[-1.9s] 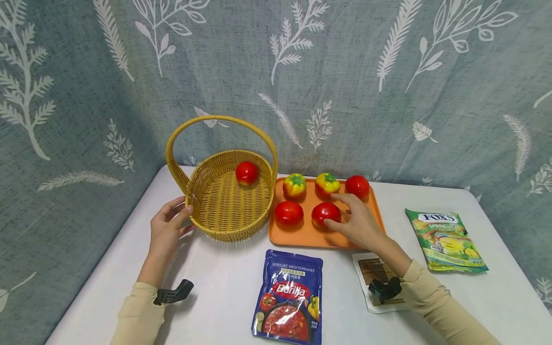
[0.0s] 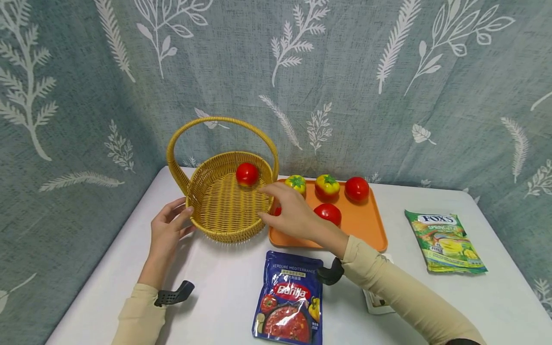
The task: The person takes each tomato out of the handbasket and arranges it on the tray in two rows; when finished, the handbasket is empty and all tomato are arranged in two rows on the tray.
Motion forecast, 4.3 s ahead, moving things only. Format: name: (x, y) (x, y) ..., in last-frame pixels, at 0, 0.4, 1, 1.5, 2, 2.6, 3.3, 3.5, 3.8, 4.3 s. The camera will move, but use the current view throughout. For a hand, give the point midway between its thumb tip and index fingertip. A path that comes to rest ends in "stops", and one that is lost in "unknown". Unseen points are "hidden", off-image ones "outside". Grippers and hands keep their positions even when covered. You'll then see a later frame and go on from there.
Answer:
red tomato: (247, 173) (247, 173) (247, 173) (245, 174) (245, 173) (244, 173) (241, 174) (241, 175) (240, 176) (233, 181)
right hand: (252, 202) (243, 194) (236, 183) (233, 181) (232, 180) (232, 175) (231, 176) (231, 175) (230, 177) (224, 182)

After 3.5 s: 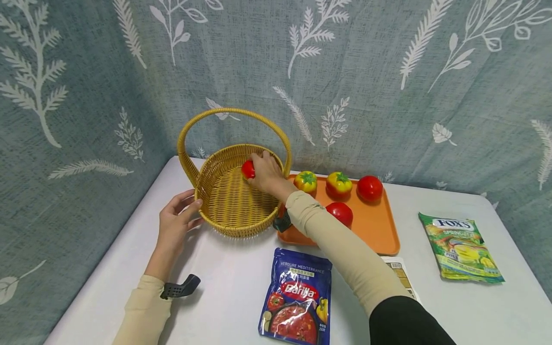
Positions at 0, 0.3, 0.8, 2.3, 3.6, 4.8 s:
red tomato: (251, 170) (251, 170) (244, 176) (271, 199) (336, 198) (380, 207)
right hand: (241, 169) (240, 170) (234, 176) (260, 199) (325, 201) (369, 207)

